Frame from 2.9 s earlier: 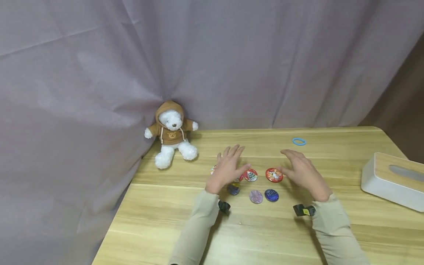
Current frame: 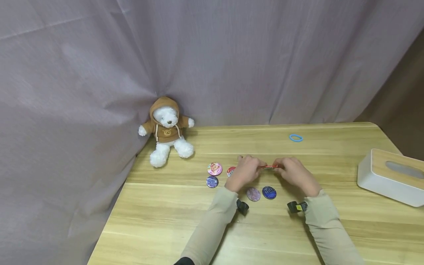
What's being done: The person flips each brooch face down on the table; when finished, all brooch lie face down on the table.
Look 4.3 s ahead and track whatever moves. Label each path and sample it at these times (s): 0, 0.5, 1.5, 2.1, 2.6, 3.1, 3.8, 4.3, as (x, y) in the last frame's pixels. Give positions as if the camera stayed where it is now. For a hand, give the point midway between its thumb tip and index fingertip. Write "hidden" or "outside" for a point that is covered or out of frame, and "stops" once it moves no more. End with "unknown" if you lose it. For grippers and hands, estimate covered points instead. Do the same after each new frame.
left hand: (271, 167) (272, 167) (272, 172) (271, 174) (266, 166) (251, 165) (250, 173) (250, 174)
right hand: (280, 168) (283, 170) (281, 171) (281, 175) (276, 165) (261, 165) (260, 170) (259, 172)

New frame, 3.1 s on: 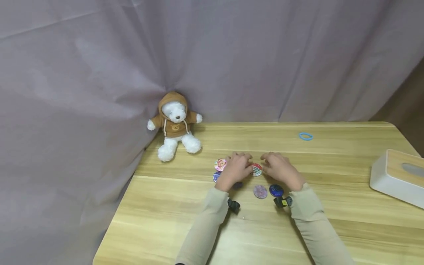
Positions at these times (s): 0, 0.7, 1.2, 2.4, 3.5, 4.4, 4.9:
left hand: (259, 162) (257, 171) (257, 172) (261, 163) (259, 170) (251, 158) (242, 167)
right hand: (268, 163) (267, 168) (266, 170) (268, 165) (268, 169) (258, 161) (251, 168)

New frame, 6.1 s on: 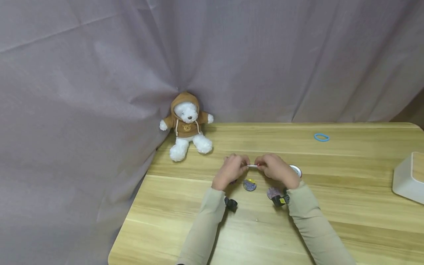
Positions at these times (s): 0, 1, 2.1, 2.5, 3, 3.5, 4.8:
left hand: (256, 167) (255, 165) (247, 163) (236, 163) stops
right hand: (263, 166) (263, 167) (255, 163) (247, 166) stops

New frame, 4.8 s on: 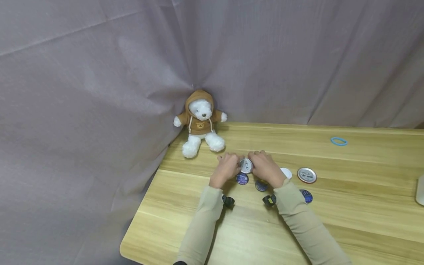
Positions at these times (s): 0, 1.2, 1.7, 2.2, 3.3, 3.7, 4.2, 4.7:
left hand: (248, 165) (245, 171) (242, 177) (243, 176) (245, 177) (246, 178) (250, 174) (262, 177)
right hand: (258, 164) (255, 174) (254, 182) (253, 180) (254, 178) (256, 180) (257, 178) (270, 180)

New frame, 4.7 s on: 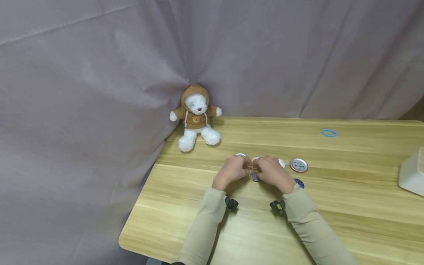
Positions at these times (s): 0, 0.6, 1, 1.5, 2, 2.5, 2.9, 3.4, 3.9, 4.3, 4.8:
left hand: (257, 168) (257, 176) (258, 173) (262, 170) (261, 172) (260, 175) (262, 174) (277, 173) (280, 183) (281, 186) (282, 180)
right hand: (264, 171) (270, 177) (270, 176) (271, 173) (272, 173) (273, 174) (274, 173) (290, 172) (295, 183) stops

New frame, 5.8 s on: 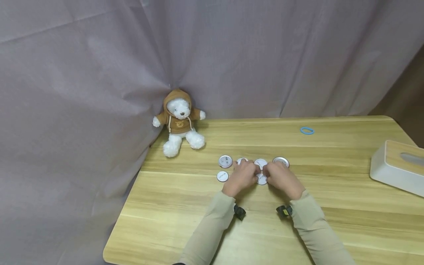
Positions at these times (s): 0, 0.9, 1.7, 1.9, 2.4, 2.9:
left hand: (263, 176) (280, 174) (279, 183) (281, 180) (284, 176) (278, 178)
right hand: (275, 176) (288, 174) (290, 184) (292, 183) (293, 178) (292, 177)

